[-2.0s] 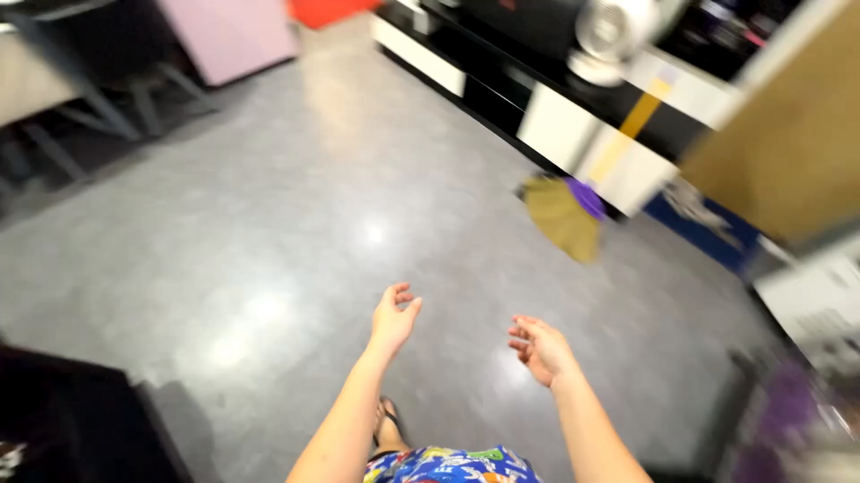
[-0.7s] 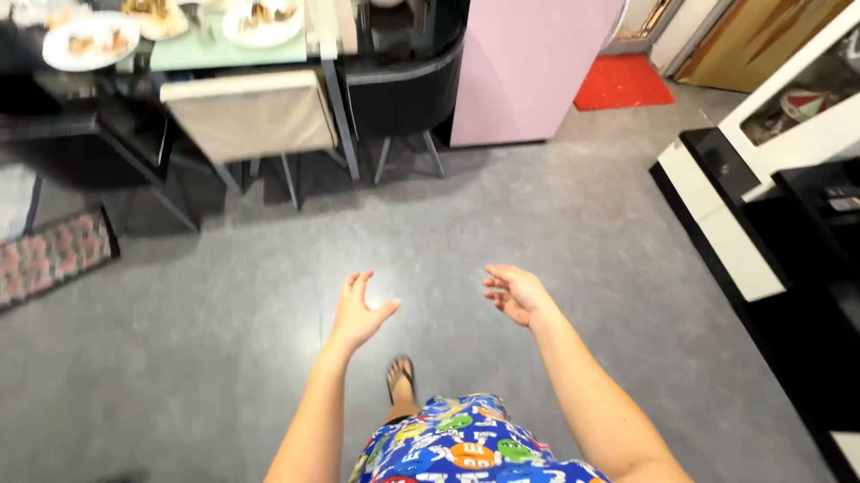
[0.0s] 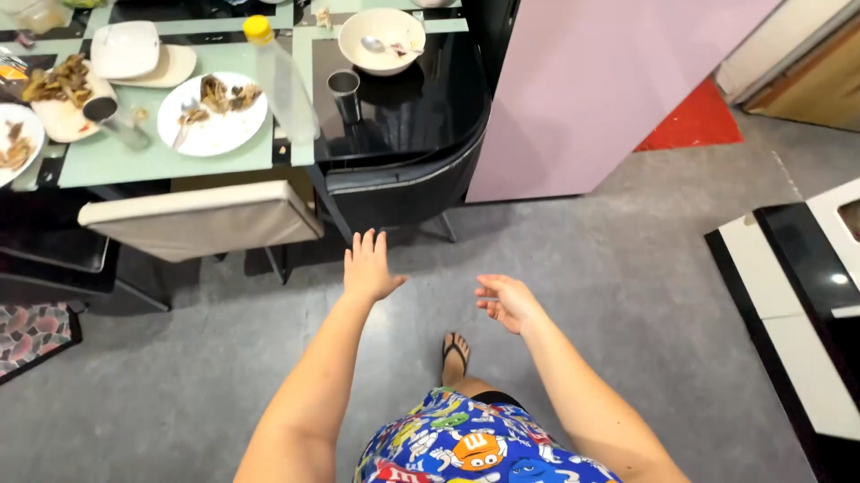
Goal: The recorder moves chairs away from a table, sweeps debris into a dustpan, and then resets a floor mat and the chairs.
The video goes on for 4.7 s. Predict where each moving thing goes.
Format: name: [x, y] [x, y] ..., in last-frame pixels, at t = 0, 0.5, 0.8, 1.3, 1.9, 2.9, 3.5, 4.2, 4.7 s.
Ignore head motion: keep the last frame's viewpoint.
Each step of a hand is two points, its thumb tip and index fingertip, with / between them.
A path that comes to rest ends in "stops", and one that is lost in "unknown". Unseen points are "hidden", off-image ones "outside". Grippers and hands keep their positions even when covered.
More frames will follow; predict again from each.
black curved chair with cracked seat: [400, 190] [415, 191] [416, 200] [412, 226] [407, 251] [438, 254] [450, 255] [439, 248] [459, 225]
left hand: [402, 278]/[380, 229] [398, 190]/[396, 165] [409, 184]/[408, 174] [396, 277]/[401, 255] [312, 310]/[313, 325] [325, 283]/[325, 291] [343, 238]/[341, 245] [331, 292]/[335, 303] [412, 341]/[425, 347]
right hand: [483, 280]/[481, 280] [492, 230]/[490, 236] [505, 235]/[503, 240] [468, 168]/[501, 167] [469, 192]/[493, 179] [525, 225]/[555, 220] [545, 248]/[580, 256] [520, 211]/[552, 202] [496, 243]/[550, 232]

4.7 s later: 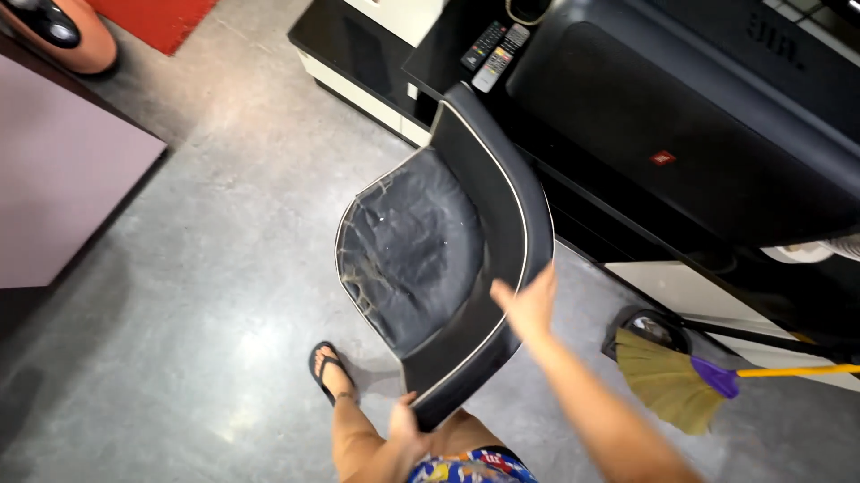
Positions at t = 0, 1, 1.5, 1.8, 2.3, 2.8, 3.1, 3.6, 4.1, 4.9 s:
black curved chair with cracked seat: [443, 255] [697, 361] stops
cream chair with dark piping: outside outside outside outside outside outside outside outside outside [24, 270]
left hand: [414, 391]/[430, 391] [457, 323]/[459, 318] [426, 378]/[423, 368] [497, 391]/[491, 383] [472, 409]/[464, 394] outside/[136, 467] outside outside outside outside
right hand: [493, 287]/[554, 261] [481, 271]/[499, 237] [436, 271]/[451, 248] [501, 348]/[494, 334] [535, 408]/[528, 379] [184, 482]/[180, 452] [32, 438]/[29, 407] outside outside outside

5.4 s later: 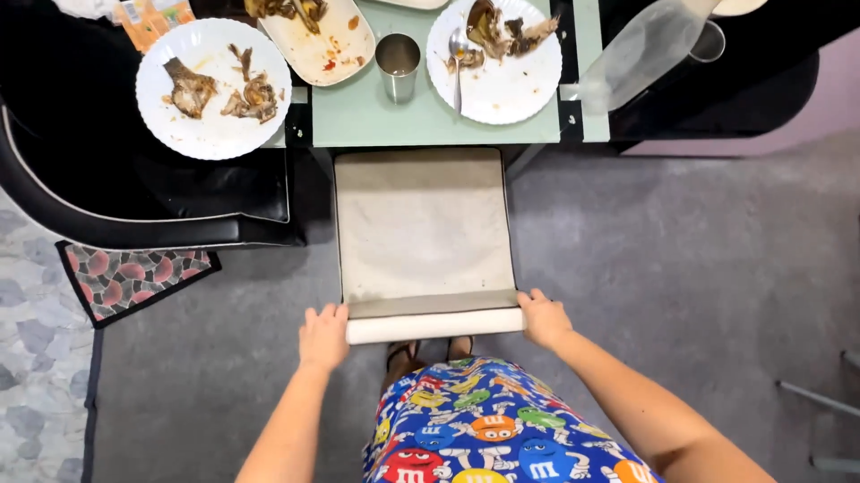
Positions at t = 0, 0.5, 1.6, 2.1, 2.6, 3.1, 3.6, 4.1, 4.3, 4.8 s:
cream chair with dark piping: [427, 262] [425, 277] [568, 347] outside outside outside outside outside outside outside
left hand: [338, 337]/[344, 312] [348, 317]/[349, 335] [484, 328]/[478, 336] [668, 419]/[657, 422] outside outside outside outside outside outside
right hand: [529, 331]/[522, 303] [509, 308]/[520, 331] outside outside outside outside outside outside outside outside

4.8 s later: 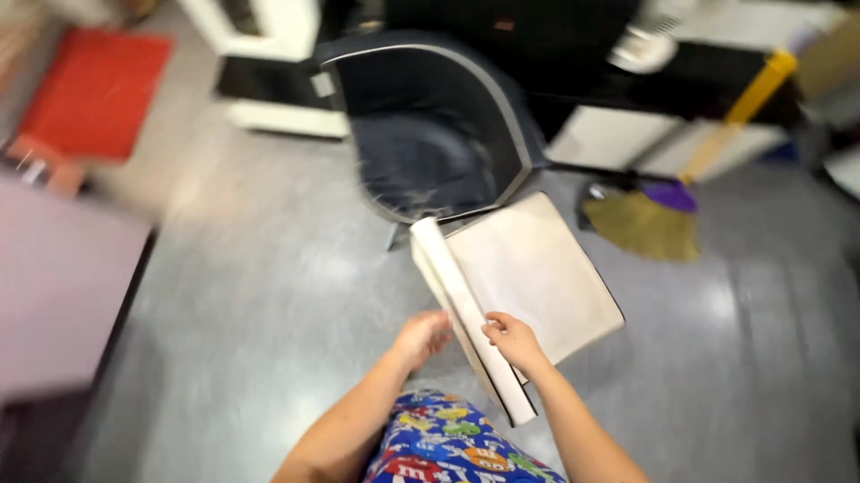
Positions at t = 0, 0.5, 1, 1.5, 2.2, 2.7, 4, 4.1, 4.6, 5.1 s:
left hand: [444, 316]/[448, 317] outside outside outside outside outside outside outside outside outside
right hand: [484, 329]/[487, 318] [372, 438]/[369, 426] outside outside outside outside outside outside outside outside

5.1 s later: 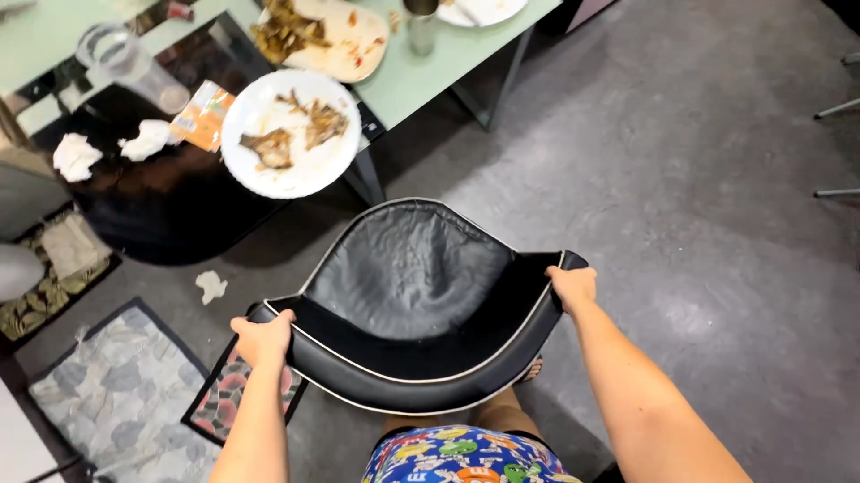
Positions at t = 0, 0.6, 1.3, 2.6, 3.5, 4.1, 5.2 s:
black curved chair with white piping: [419, 309] [639, 319] outside outside outside stops
left hand: [290, 315]/[244, 322] [588, 232]/[547, 206] outside outside outside outside outside
right hand: [549, 272]/[582, 277] [823, 400]/[853, 433] outside outside outside outside outside

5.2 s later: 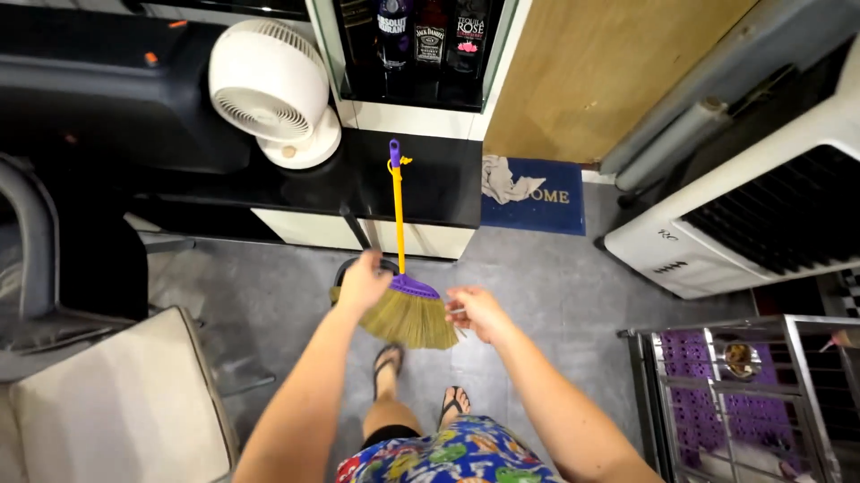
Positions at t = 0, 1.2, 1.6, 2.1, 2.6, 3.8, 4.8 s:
straw broom with yellow handle: [407, 282] [413, 326] [421, 335] [422, 298] [269, 272] [400, 374] outside
black long-handled dustpan: [349, 279] [378, 284] [370, 290] [342, 356] [368, 463] outside outside
left hand: [387, 273]/[378, 254] [359, 227]/[356, 223] [336, 264]/[330, 267] [316, 430]/[321, 437] outside outside outside
right hand: [452, 292]/[449, 293] [442, 328]/[435, 329] [463, 366]/[456, 372] [524, 346]/[504, 331] [342, 303]/[337, 293] [479, 442]/[478, 439] outside

